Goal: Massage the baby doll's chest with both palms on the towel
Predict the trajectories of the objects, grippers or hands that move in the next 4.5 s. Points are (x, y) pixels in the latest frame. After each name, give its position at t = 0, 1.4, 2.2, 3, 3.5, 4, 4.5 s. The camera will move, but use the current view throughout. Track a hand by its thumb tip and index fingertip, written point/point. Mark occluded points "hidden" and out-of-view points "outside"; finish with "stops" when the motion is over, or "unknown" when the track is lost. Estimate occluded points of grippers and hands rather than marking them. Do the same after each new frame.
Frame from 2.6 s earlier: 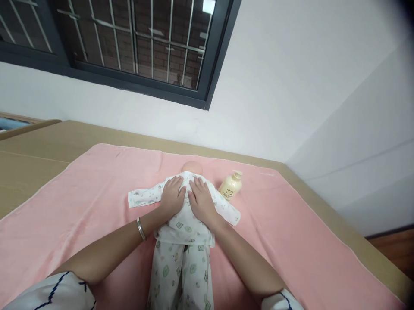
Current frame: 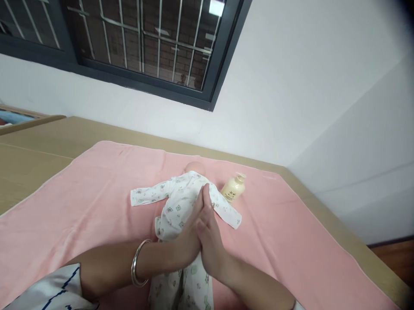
left hand: (212, 211)/(216, 195) (199, 184)/(214, 185) (186, 186)/(189, 179) (189, 190)/(192, 180) (190, 191)/(194, 181) (189, 189)/(189, 177) (191, 192)/(192, 181)
right hand: (198, 217)/(210, 188) (161, 262)/(161, 223) (197, 189)/(198, 179) (194, 193)/(192, 184) (194, 193)/(193, 184) (194, 194)/(191, 188) (195, 190)/(198, 178)

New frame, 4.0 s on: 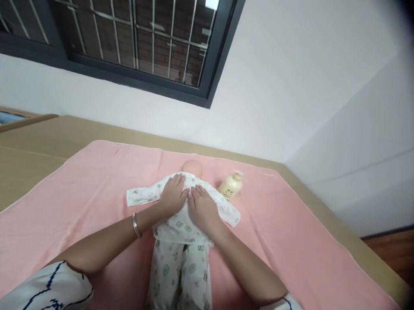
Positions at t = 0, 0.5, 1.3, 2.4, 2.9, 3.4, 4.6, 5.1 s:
left hand: (187, 187)/(186, 175) (188, 190)/(190, 180) (188, 192)/(190, 183) (187, 189)/(189, 179) (187, 189)/(189, 180) (188, 192)/(190, 181) (188, 192)/(191, 182) (184, 186)/(186, 178)
right hand: (191, 193)/(188, 186) (192, 188)/(195, 176) (194, 190)/(193, 181) (194, 188)/(197, 177) (194, 189)/(197, 178) (196, 190)/(194, 179) (195, 188)/(197, 178) (200, 184)/(201, 174)

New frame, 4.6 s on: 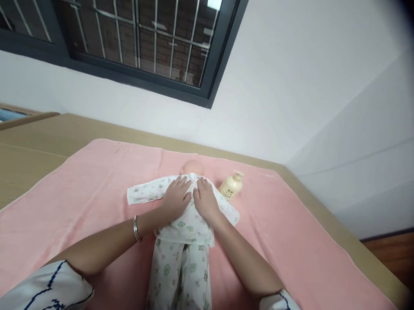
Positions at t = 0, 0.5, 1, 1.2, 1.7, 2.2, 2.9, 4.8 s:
left hand: (189, 191)/(191, 182) (185, 186)/(186, 177) (183, 185)/(184, 177) (183, 185)/(184, 177) (192, 198)/(195, 185) (217, 170)/(230, 177) (205, 173)/(215, 181) unknown
right hand: (196, 188)/(197, 178) (201, 184)/(202, 174) (191, 189)/(193, 175) (190, 190)/(192, 176) (198, 190)/(196, 176) (245, 174)/(246, 163) (234, 172)/(232, 174) (155, 273)/(148, 231)

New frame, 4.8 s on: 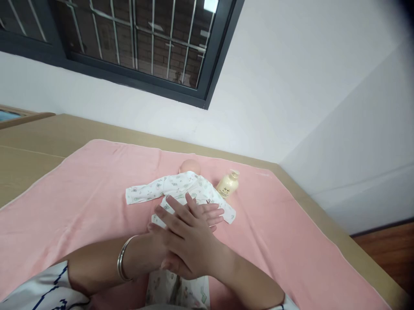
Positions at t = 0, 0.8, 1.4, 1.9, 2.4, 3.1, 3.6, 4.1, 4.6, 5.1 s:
baby doll in white patterned pajamas: (183, 200) (184, 218) stops
right hand: (154, 266)/(147, 227) (183, 196)/(176, 185) (181, 202)/(176, 188) (187, 190)/(191, 177) (191, 186)/(195, 176) (190, 192)/(190, 181) (191, 191)/(192, 181) (191, 186)/(192, 176) stops

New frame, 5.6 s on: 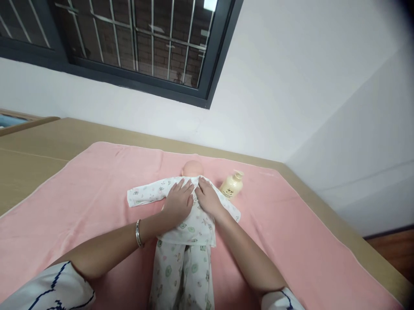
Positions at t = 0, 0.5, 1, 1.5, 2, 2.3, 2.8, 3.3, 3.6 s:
left hand: (190, 195)/(195, 185) (187, 190)/(192, 180) (185, 190)/(185, 179) (185, 189)/(185, 180) (193, 184)/(199, 180) (205, 163)/(222, 169) (211, 163)/(227, 170) (189, 177)/(203, 184) (189, 179)/(204, 184)
right hand: (197, 186)/(193, 180) (195, 190)/(192, 181) (195, 188)/(192, 176) (191, 189)/(189, 177) (204, 189)/(199, 176) (241, 176)/(242, 168) (233, 175)/(233, 170) (226, 178)/(231, 170) (215, 179)/(219, 171)

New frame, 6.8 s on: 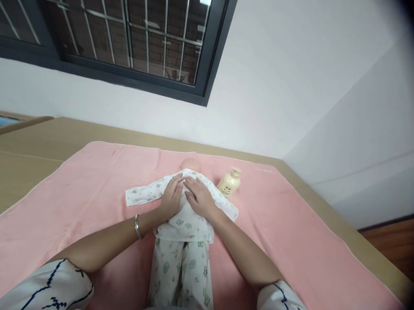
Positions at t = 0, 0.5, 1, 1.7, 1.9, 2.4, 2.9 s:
left hand: (181, 184)/(185, 178) (177, 183)/(180, 176) (180, 187)/(183, 178) (186, 192)/(190, 180) (186, 189)/(189, 177) stops
right hand: (187, 191)/(182, 181) (188, 190)/(184, 180) (187, 192)/(182, 181) (194, 184)/(194, 174) (192, 189)/(193, 178) stops

